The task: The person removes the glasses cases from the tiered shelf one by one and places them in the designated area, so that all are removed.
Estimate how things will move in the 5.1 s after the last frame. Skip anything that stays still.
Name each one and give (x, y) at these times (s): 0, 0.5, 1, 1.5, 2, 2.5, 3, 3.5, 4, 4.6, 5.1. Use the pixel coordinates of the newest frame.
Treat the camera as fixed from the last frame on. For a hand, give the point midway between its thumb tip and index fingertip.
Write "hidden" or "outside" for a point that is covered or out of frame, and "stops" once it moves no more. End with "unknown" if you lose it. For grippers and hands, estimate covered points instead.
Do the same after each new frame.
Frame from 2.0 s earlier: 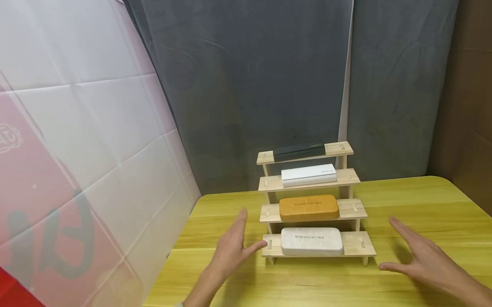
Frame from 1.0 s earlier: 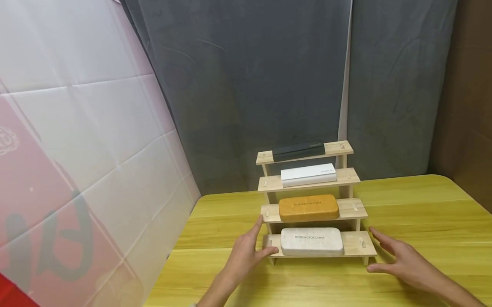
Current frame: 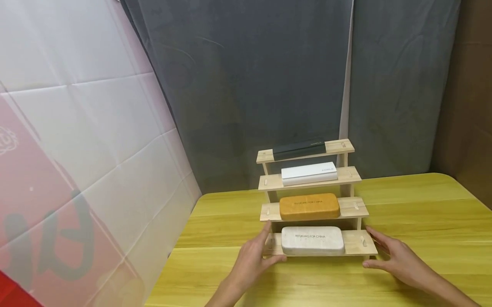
left hand: (267, 236) (273, 239) (275, 237) (277, 235) stops

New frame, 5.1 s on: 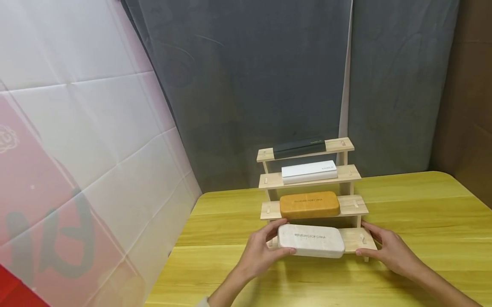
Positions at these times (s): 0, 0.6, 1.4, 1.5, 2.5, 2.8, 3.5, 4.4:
cream rounded glasses case: (311, 240) (311, 232) (299, 212) (297, 210) (265, 190) (256, 186) (243, 180) (233, 177)
left hand: (280, 233) (279, 226) (266, 208) (265, 206) (234, 190) (226, 187) (215, 182) (208, 179)

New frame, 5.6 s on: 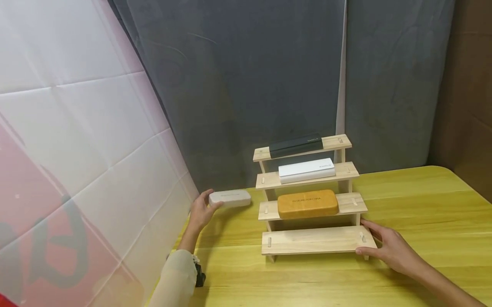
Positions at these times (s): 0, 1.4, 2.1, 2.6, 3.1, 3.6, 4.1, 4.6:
left hand: (207, 196) (212, 206) (213, 202) (215, 200) (214, 195) (211, 188) stops

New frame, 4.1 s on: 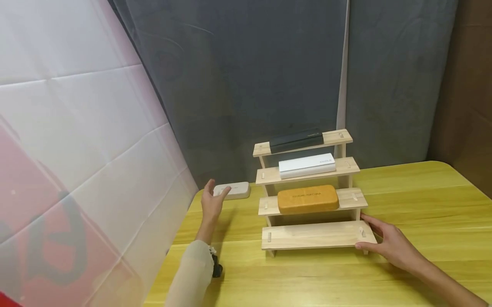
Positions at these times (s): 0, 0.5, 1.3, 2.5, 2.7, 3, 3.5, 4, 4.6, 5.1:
left hand: (211, 183) (212, 181) (224, 180) (256, 193) (260, 195) (266, 198) (269, 196) (272, 196) (276, 196) (276, 197)
right hand: (345, 228) (345, 226) (347, 207) (340, 197) stops

